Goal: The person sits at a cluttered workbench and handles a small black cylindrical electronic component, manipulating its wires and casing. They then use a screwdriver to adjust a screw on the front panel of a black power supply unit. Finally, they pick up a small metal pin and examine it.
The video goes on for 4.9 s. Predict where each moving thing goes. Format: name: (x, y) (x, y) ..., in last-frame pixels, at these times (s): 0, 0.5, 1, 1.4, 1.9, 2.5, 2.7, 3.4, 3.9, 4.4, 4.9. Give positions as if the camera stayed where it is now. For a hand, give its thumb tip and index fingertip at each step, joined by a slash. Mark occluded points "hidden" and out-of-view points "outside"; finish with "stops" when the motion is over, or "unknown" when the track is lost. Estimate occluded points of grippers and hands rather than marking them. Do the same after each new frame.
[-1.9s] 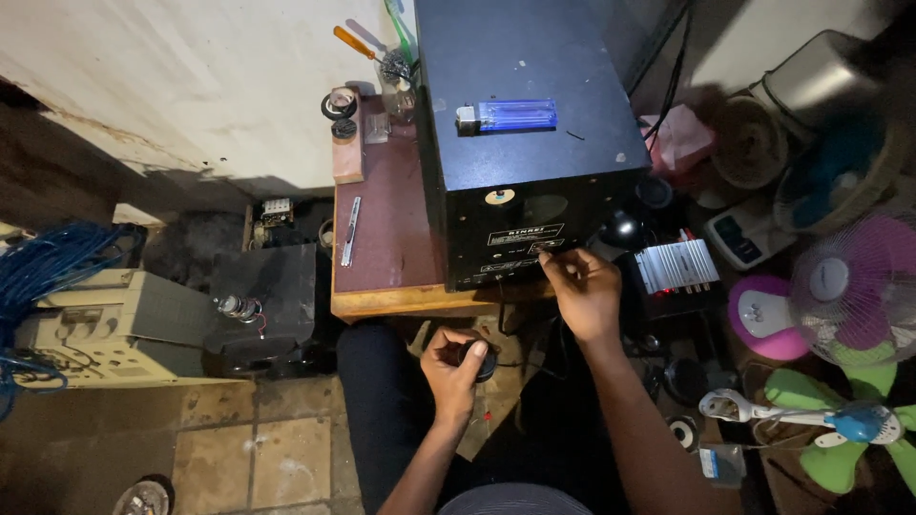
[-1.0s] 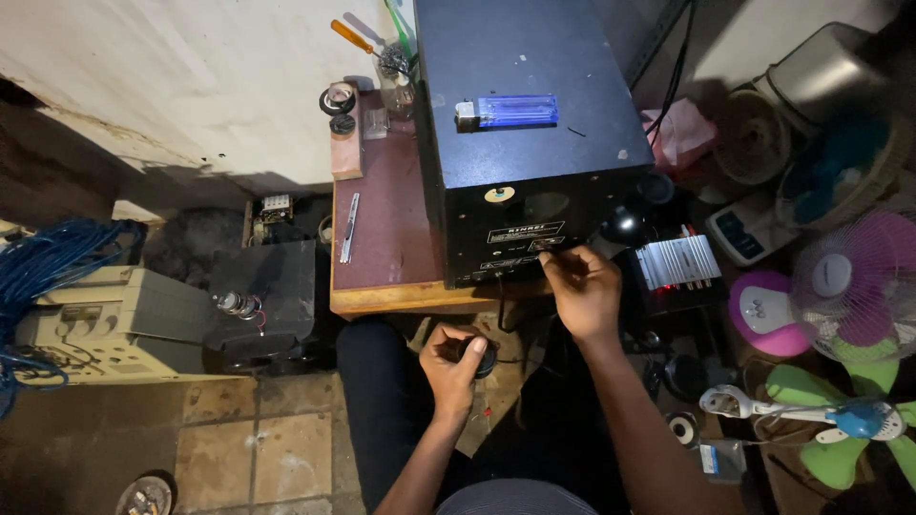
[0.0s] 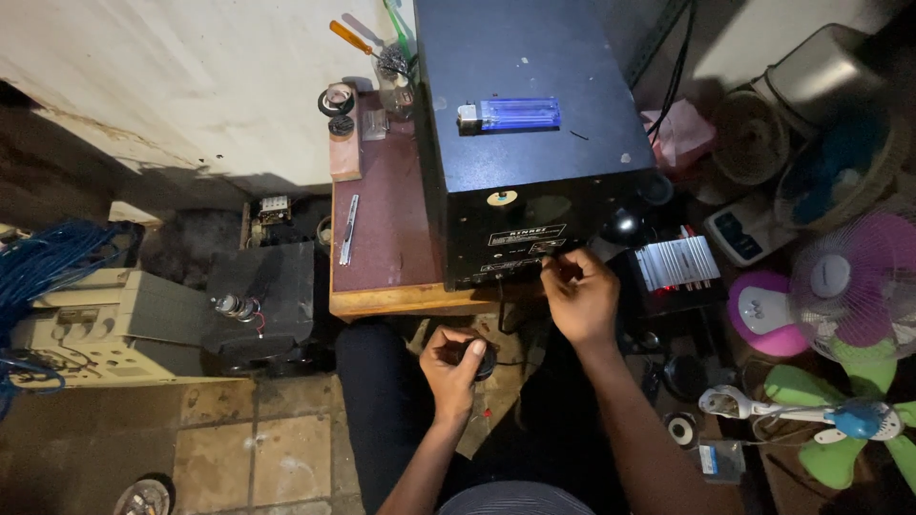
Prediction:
right hand: (546, 264)/(547, 268) (552, 271)/(552, 273) (554, 264)/(551, 269) (553, 257)/(548, 263) (556, 262)/(554, 272) (544, 271)/(548, 280) (542, 270)/(545, 276) (544, 256)/(536, 267) (542, 268)/(545, 270) (572, 266)/(561, 278) (557, 248)/(541, 251)

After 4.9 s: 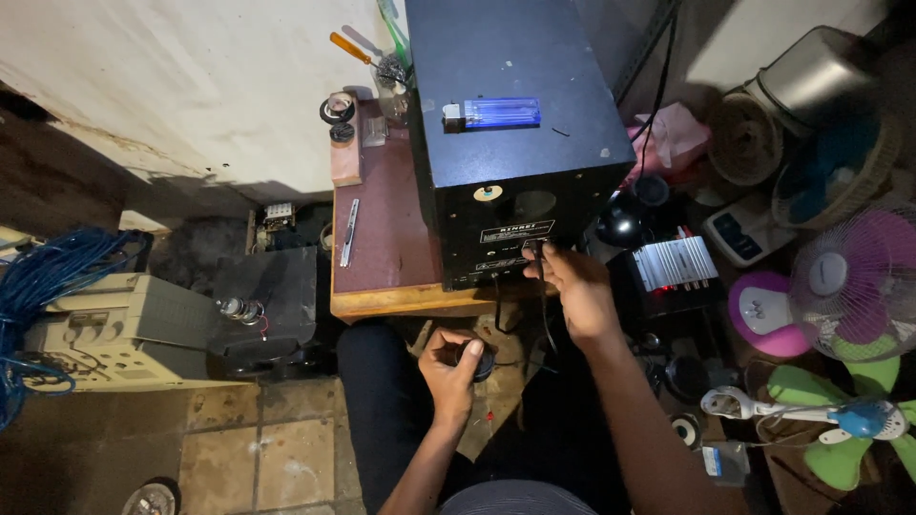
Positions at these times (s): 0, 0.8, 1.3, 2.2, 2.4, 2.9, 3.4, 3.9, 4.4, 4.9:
right hand: (549, 246)/(533, 249) (534, 249)/(542, 262) (546, 264)/(543, 267) (552, 253)/(551, 251) stops

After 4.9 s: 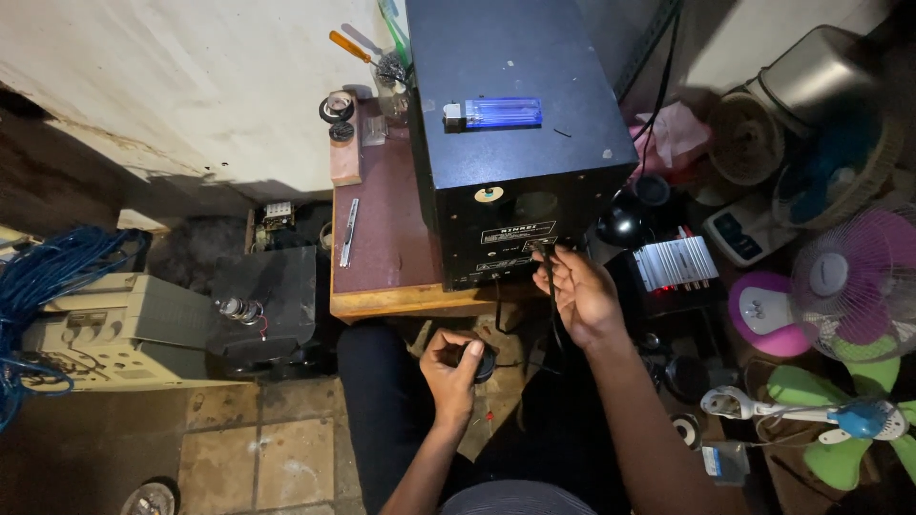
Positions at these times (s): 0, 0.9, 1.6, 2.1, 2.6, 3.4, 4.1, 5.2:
small round black speaker driver: (481, 362) (484, 361) (483, 363) (480, 363) (484, 364) (481, 363) (484, 363) (463, 374)
left hand: (477, 341)/(470, 348) (479, 341)/(473, 347) (478, 341)/(471, 348) (476, 341)/(471, 349) (479, 342)/(473, 350) (477, 343)/(469, 348) (479, 341)/(474, 349) (453, 352)/(453, 366)
right hand: (560, 250)/(553, 249) (561, 252)/(551, 249) (551, 252)/(537, 255) (546, 253)/(547, 254) (532, 264)/(527, 271) (535, 253)/(528, 255) (538, 262)/(535, 262) (552, 278)/(539, 277)

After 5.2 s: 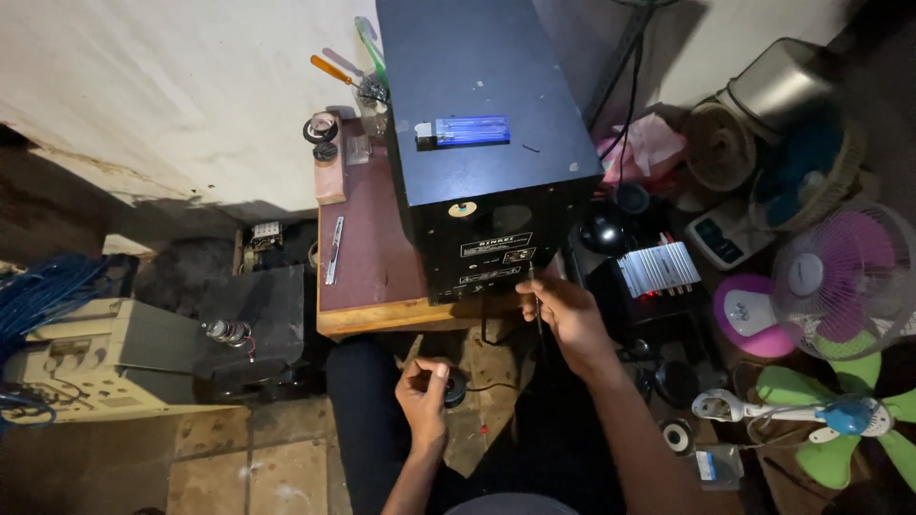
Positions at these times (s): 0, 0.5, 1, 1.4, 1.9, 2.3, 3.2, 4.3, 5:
small round black speaker driver: (452, 386) (453, 387) (452, 385) (455, 385) (455, 387) (457, 387) (444, 390) (330, 433) (357, 418)
thin black cable with bare wire ends: (541, 323) (538, 318) (537, 317) (540, 316) (539, 313) (540, 313) (493, 349) (402, 362) hidden
left hand: (441, 365)/(443, 378) (440, 365)/(442, 377) (441, 366)/(441, 375) (444, 363)/(444, 375) (444, 364)/(444, 375) (446, 364)/(445, 376) (433, 366)/(433, 381) (299, 430)/(325, 415) (328, 411)/(352, 401)
right hand: (536, 287)/(523, 287) (532, 278)/(514, 286) (531, 274)/(527, 298) (530, 263)/(516, 272) (543, 267)/(537, 270) (530, 266)/(522, 265) (479, 346)/(477, 342) (384, 313)/(375, 283) (386, 312)/(381, 311)

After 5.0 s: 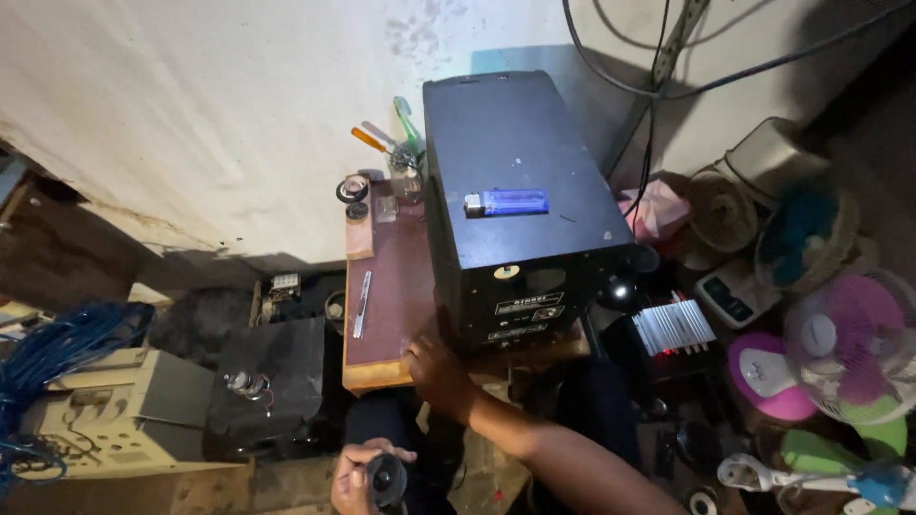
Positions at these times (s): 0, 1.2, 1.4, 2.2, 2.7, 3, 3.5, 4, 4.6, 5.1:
small round black speaker driver: (385, 479) (344, 447) (338, 442) (366, 369) (382, 362) (383, 341) (409, 312) (406, 317) (406, 332) (406, 332)
thin black cable with bare wire ends: hidden hidden (508, 415) (548, 406) (597, 422) (618, 426) (635, 453) (691, 376) (574, 413) (528, 407)

